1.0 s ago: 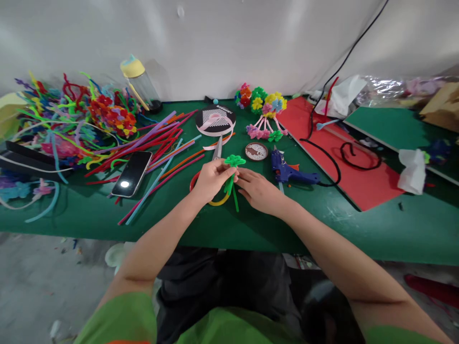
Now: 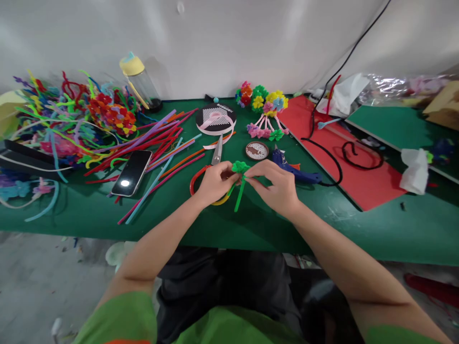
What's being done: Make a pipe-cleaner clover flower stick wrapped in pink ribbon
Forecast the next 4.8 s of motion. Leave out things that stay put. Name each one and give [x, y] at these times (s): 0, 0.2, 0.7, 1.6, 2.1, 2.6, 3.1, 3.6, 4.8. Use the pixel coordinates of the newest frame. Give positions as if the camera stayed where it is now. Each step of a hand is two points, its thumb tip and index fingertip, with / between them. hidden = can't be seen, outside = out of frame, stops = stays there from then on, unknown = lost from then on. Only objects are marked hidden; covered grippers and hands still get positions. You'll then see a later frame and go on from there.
green pipe-cleaner clover: [240, 169] [242, 172] [246, 169] [248, 174] [252, 180] [246, 175] [214, 148] [218, 154] [196, 140]
pink ribbon strip: [213, 119] [213, 119] [213, 119] [213, 119] [213, 119] [213, 119] [213, 119] hidden [218, 151]
left hand: [243, 175]/[237, 176] [247, 180]/[240, 181] [246, 178]/[247, 180] [242, 178]/[237, 173] [244, 187]/[248, 191] [237, 183]/[239, 189] [214, 156]/[217, 160] [214, 160]/[215, 159] [199, 142]/[207, 156]
right hand: [250, 177]/[246, 179] [250, 176]/[247, 179] [252, 173]/[248, 179] [247, 176]/[245, 177] [248, 176]/[247, 184] [253, 166]/[243, 171] [231, 147]/[229, 143] unknown

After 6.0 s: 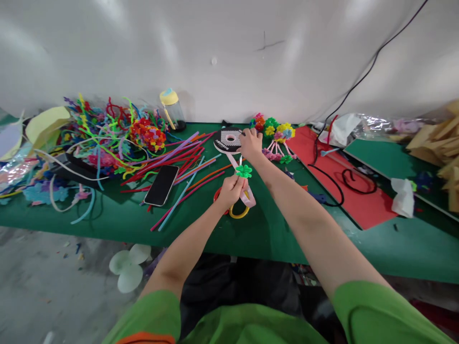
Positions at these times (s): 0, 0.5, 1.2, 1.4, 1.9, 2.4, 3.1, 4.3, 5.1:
green pipe-cleaner clover: [243, 172] [254, 180] [242, 171] [240, 169] [235, 166] [238, 167] [240, 168] [232, 164] [243, 169]
pink ribbon strip: [247, 195] [247, 201] [247, 199] [247, 198] [272, 189] [277, 193] [265, 201] [274, 181] [271, 185]
left hand: [245, 176]/[242, 190] [255, 183]/[246, 197] [243, 175]/[243, 187] [241, 173]/[241, 185] [238, 169]/[238, 180] [239, 169]/[240, 180] [244, 173]/[247, 183] [234, 168]/[239, 179] [243, 171]/[240, 184]
right hand: [240, 142]/[239, 140] [235, 147]/[233, 143] [248, 180]/[243, 181] [252, 186]/[252, 188] [261, 185]/[256, 186] [272, 195]/[266, 195] [256, 191]/[251, 190] [354, 173]/[301, 169] [280, 178]/[278, 171]

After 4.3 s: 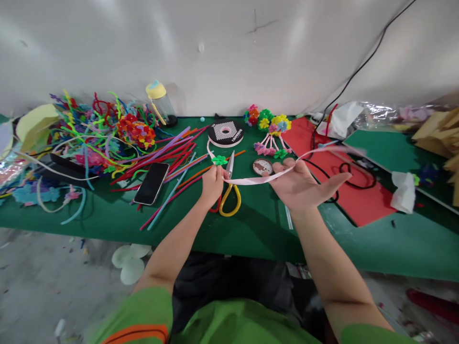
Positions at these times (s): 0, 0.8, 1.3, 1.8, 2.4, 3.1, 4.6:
green pipe-cleaner clover: [219, 161] [230, 166] [238, 169] [247, 176] [252, 183] stops
pink ribbon strip: [260, 180] [258, 183] [254, 191] [240, 184] [233, 175] stops
left hand: [221, 165]/[227, 177] [230, 168]/[228, 182] [236, 173]/[237, 181] [240, 180]/[236, 184] [245, 187]/[246, 188] [247, 187]/[248, 190] [248, 187]/[246, 186]
right hand: [343, 171]/[288, 166] [267, 176]/[265, 168] [260, 180]/[251, 177] [247, 186]/[248, 189] [250, 187]/[256, 193] [258, 185]/[252, 184] [249, 187]/[254, 193]

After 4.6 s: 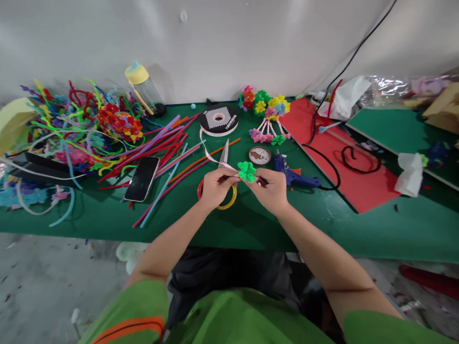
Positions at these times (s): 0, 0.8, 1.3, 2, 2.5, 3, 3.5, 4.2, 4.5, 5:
green pipe-cleaner clover: [246, 172] [246, 177] [247, 194] [249, 189] [246, 185] [246, 190] [247, 184] [241, 181] [241, 187] [241, 196]
pink ribbon strip: [225, 166] [227, 166] [230, 169] [217, 162] [215, 163] [219, 165] [216, 164] [216, 165] [218, 166] [225, 171]
left hand: [242, 178]/[239, 177] [237, 179]/[235, 184] [240, 193]/[236, 194] [241, 191]/[235, 180] [237, 184]/[235, 183] [240, 186]/[235, 178] [240, 183]/[236, 180] [242, 182]/[242, 182] [245, 189]/[241, 190] [245, 195]/[237, 194]
right hand: [243, 179]/[248, 185] [241, 184]/[245, 179] [240, 194]/[239, 189] [241, 191]/[248, 191] [242, 190]/[244, 187] [240, 190]/[240, 187] [243, 182]/[246, 186] [247, 179]/[245, 185] [243, 185]/[243, 187] [241, 188]/[238, 193]

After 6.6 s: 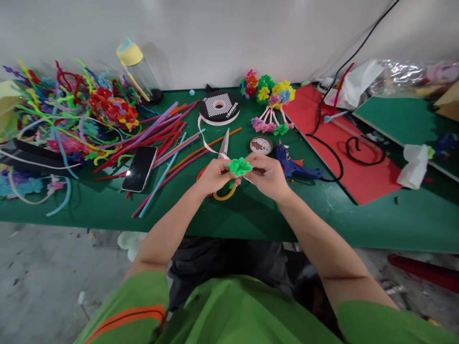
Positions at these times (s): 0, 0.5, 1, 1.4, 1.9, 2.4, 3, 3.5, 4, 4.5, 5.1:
green pipe-cleaner clover: [240, 167] [242, 160] [241, 164] [237, 162] [235, 164] [234, 172] [235, 158] [234, 157] [222, 150] [233, 159] [233, 160]
pink ribbon strip: [219, 155] [213, 153] [213, 154] [219, 153] [219, 151] [219, 154] [221, 153] [221, 152] [244, 157] [259, 153] [257, 156]
left hand: [245, 175]/[240, 179] [242, 168]/[239, 162] [241, 166]/[240, 163] [240, 164]/[238, 165] [241, 167]/[239, 167] [243, 174]/[240, 174] [241, 164]/[239, 162] [239, 162]/[239, 163] [226, 153]/[227, 158] [239, 162]/[237, 169] [239, 165]/[237, 165]
right hand: [241, 175]/[241, 177] [247, 164]/[248, 169] [250, 166]/[247, 171] [239, 166]/[242, 172] [235, 168]/[238, 174] [239, 178]/[237, 183] [241, 164]/[242, 170] [242, 163]/[240, 168] [235, 169]/[233, 168] [238, 165]/[240, 168] [239, 164]/[243, 169]

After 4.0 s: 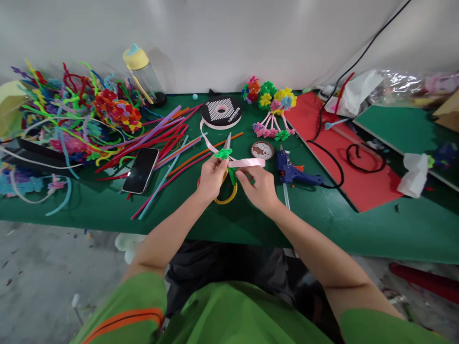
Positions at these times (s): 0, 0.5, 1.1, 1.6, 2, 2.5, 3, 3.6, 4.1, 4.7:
green pipe-cleaner clover: [224, 155] [235, 164] [235, 165] [233, 179] [234, 179] [238, 163] [236, 163] [235, 170] [238, 163] [235, 163]
pink ribbon strip: [246, 162] [260, 158] [259, 161] [258, 163] [259, 163] [263, 161] [260, 166] [248, 165] [255, 158] [259, 163]
left hand: [228, 158]/[229, 163] [241, 167]/[239, 173] [241, 169]/[238, 169] [243, 182]/[234, 187] [244, 183]/[236, 184] [244, 170]/[241, 167] [243, 169]/[241, 169] [243, 173]/[237, 177] [243, 169]/[239, 169] [243, 169]/[239, 169]
right hand: [237, 174]/[235, 173] [240, 170]/[242, 173] [241, 169]/[244, 174] [240, 184]/[239, 188] [242, 183]/[240, 188] [243, 170]/[243, 177] [245, 168]/[243, 181] [241, 173]/[240, 184] [245, 167]/[244, 174] [246, 168]/[248, 181]

